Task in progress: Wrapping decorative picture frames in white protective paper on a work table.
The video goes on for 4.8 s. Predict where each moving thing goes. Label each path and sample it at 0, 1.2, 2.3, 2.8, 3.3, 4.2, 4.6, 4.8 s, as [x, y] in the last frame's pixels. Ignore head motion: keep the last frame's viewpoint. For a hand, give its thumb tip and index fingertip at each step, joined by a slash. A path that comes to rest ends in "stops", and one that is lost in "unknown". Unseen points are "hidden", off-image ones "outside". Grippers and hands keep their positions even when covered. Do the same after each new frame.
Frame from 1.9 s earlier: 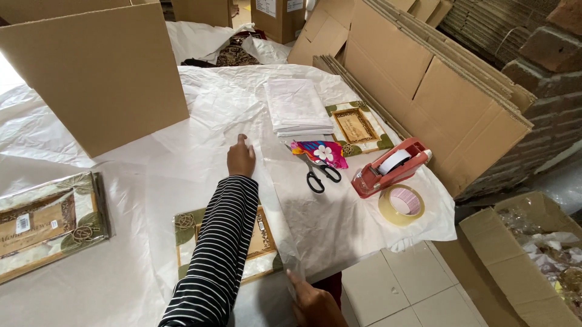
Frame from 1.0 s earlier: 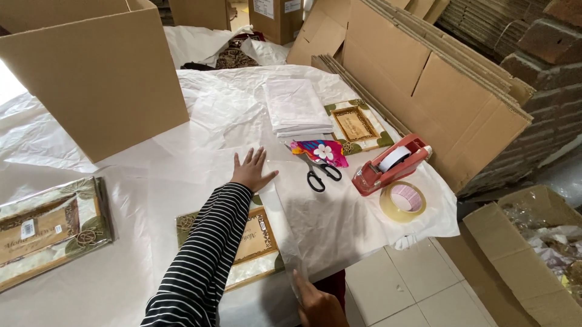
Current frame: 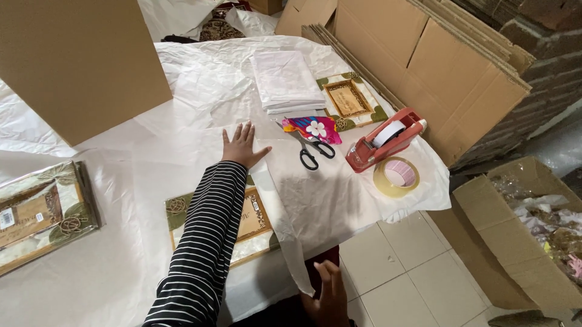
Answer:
left hand: [271, 148]/[253, 124] [268, 147]/[250, 124] [156, 225]/[142, 203] [163, 248]/[155, 221] [183, 232]/[168, 205] [166, 172]/[160, 167] [185, 159]/[162, 146] [185, 157]/[163, 146]
right hand: [306, 284]/[317, 266] [251, 235]/[256, 198] [262, 239]/[263, 204] stops

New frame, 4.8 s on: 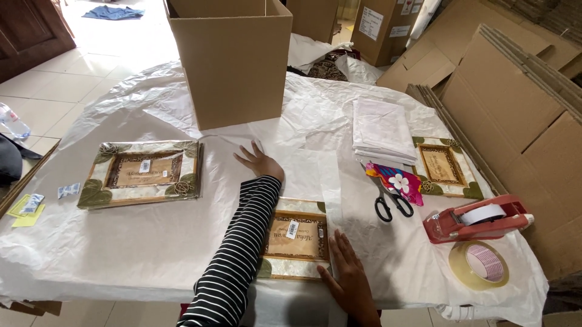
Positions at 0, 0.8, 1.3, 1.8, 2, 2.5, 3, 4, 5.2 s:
left hand: [274, 168]/[261, 153] [282, 149]/[266, 132] [235, 230]/[231, 221] [261, 238]/[253, 218] [253, 268]/[245, 237] [236, 281]/[231, 269] [224, 309]/[236, 265] outside/[238, 275] [230, 257]/[242, 229]
right hand: [319, 267]/[331, 235] [319, 266]/[332, 235] [319, 266]/[330, 236] [319, 267]/[330, 236] [319, 267]/[330, 236] [314, 269]/[328, 234] [305, 275]/[329, 233] stops

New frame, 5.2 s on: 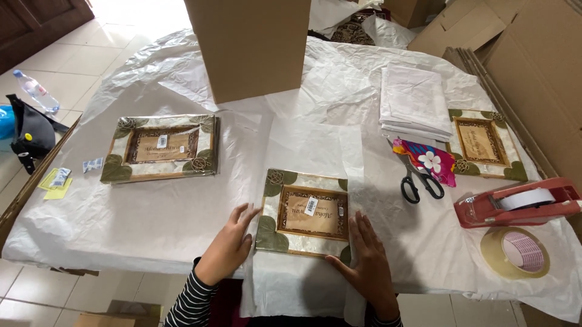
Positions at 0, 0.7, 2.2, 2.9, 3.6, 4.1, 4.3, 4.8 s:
left hand: [248, 236]/[260, 208] [267, 219]/[274, 193] [300, 132]/[277, 116] [253, 223]/[251, 212] [266, 252]/[273, 234] [244, 259]/[266, 246] [244, 262]/[263, 253] [241, 270]/[265, 254]
right hand: [327, 257]/[352, 216] [330, 258]/[351, 218] [330, 257]/[352, 218] [329, 257]/[351, 217] [329, 257]/[351, 217] [349, 254]/[351, 236] [367, 255]/[354, 241] [362, 277]/[355, 269]

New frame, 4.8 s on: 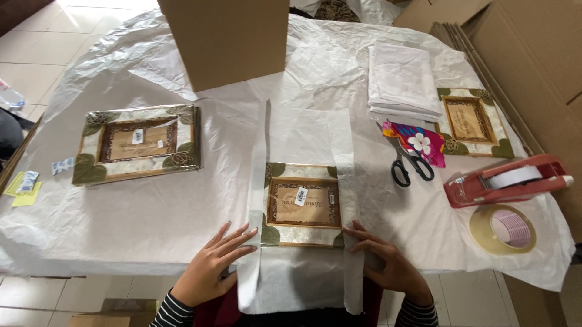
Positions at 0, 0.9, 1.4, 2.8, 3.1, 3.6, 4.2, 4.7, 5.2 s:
white wrapping paper sheet: [301, 197] [302, 196] [304, 187] stops
left hand: [235, 266]/[259, 249] [246, 259]/[259, 251] [257, 222]/[254, 215] [257, 196]/[257, 197] [256, 195]/[257, 195] [258, 197]/[259, 194] [257, 197]/[264, 193] stops
right hand: [358, 264]/[351, 256] [354, 264]/[344, 253] [356, 232]/[353, 231] [355, 209]/[360, 219] [354, 209]/[359, 217] [351, 208]/[353, 210] [350, 205]/[344, 193] [346, 200]/[334, 195] [345, 196]/[334, 194]

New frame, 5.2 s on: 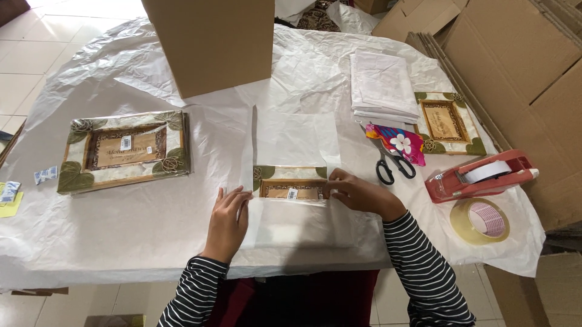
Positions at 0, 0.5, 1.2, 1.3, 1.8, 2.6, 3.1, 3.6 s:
left hand: [247, 202]/[254, 198] [247, 202]/[255, 198] [247, 202]/[255, 196] [246, 201]/[255, 196] [248, 200]/[257, 192] [245, 204]/[244, 184] [245, 203]/[253, 187] [252, 201]/[251, 198]

